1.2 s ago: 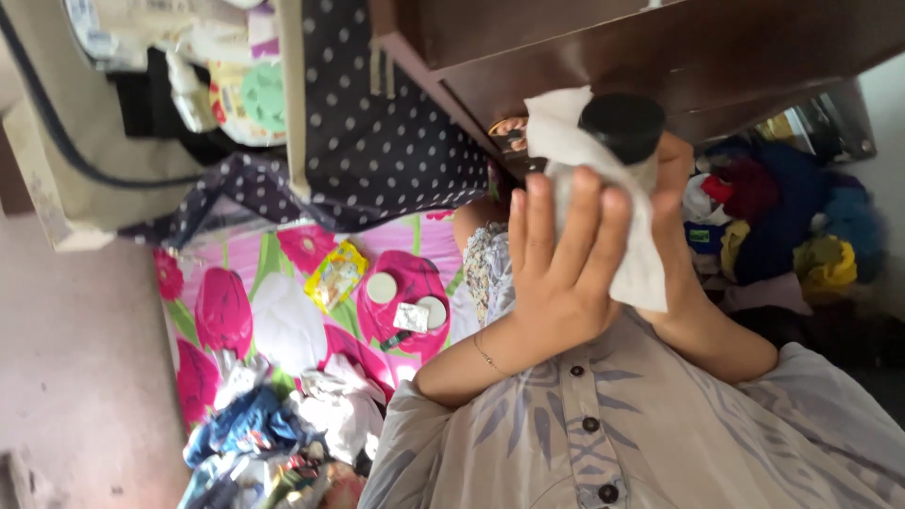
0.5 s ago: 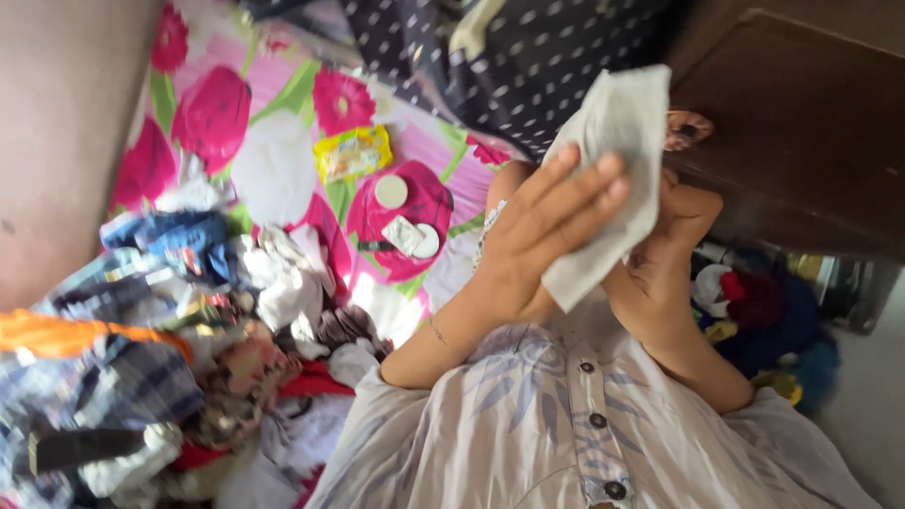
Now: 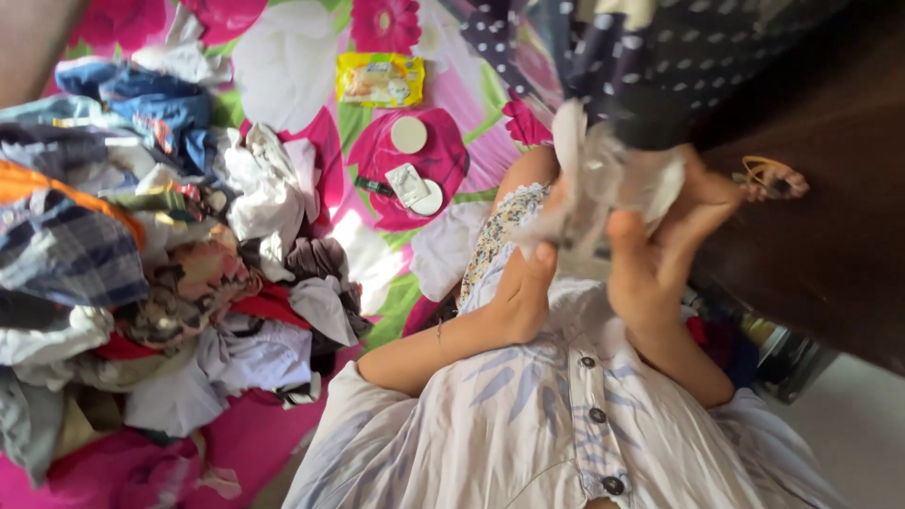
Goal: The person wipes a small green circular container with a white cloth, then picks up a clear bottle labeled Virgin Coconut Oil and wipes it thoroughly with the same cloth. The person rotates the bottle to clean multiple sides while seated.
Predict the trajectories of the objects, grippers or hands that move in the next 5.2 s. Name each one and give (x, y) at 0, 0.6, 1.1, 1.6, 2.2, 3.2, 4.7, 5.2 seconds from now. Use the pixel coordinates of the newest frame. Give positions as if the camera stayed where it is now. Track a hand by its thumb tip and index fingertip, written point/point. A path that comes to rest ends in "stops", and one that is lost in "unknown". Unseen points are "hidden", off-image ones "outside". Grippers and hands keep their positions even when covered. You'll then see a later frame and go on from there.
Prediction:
clear coconut oil bottle with black cap: (615, 198) (484, 192) (509, 127) (516, 153) (476, 178) (463, 155) (424, 156) (444, 127)
white wiping cloth: (566, 177) (433, 170) (499, 188) (460, 170) hidden (546, 224) (525, 237) (482, 209)
left hand: (544, 244)/(578, 196) (454, 227)/(442, 156) (524, 245)/(527, 191) (462, 175)/(487, 179) (495, 217)/(506, 168) (409, 192)/(496, 147) (379, 195)/(455, 137) (406, 176)/(475, 116)
right hand: (621, 212)/(677, 176) (472, 234)/(513, 177) (532, 141)/(542, 103) (518, 171)/(540, 110) (591, 212)/(515, 115) (560, 289)/(559, 211) (613, 282)/(617, 280) (477, 247)/(486, 213)

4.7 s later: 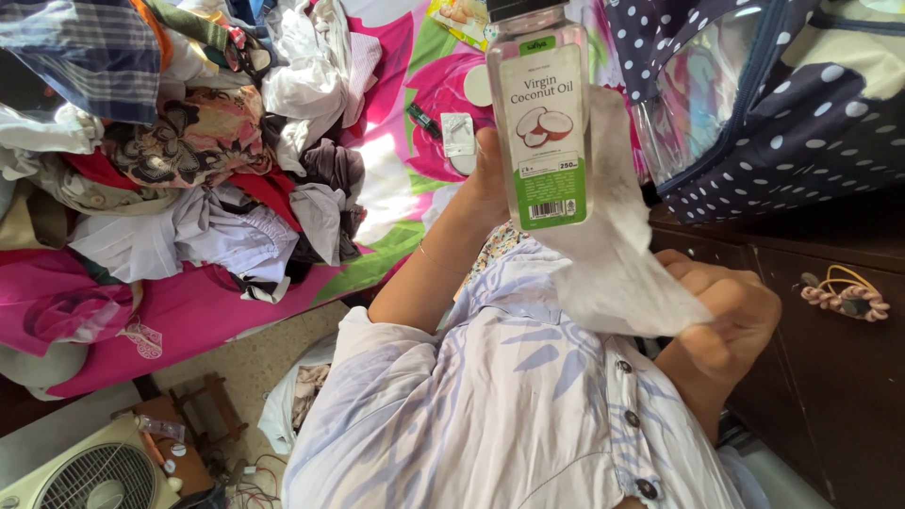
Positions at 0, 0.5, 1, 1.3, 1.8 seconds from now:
clear coconut oil bottle with black cap: (544, 120) (582, 101) (584, 108) (590, 101) (606, 150)
white wiping cloth: (615, 247) (594, 203) (645, 203) (648, 127) (662, 113)
left hand: (483, 139)/(580, 116) (524, 133)/(613, 104) (521, 136)/(625, 212) (512, 136)/(580, 104) (610, 199)/(616, 107)
right hand: (695, 329)/(686, 327) (571, 238)/(596, 209) (578, 217)/(579, 218) (605, 169)/(603, 185) (644, 175)/(655, 131)

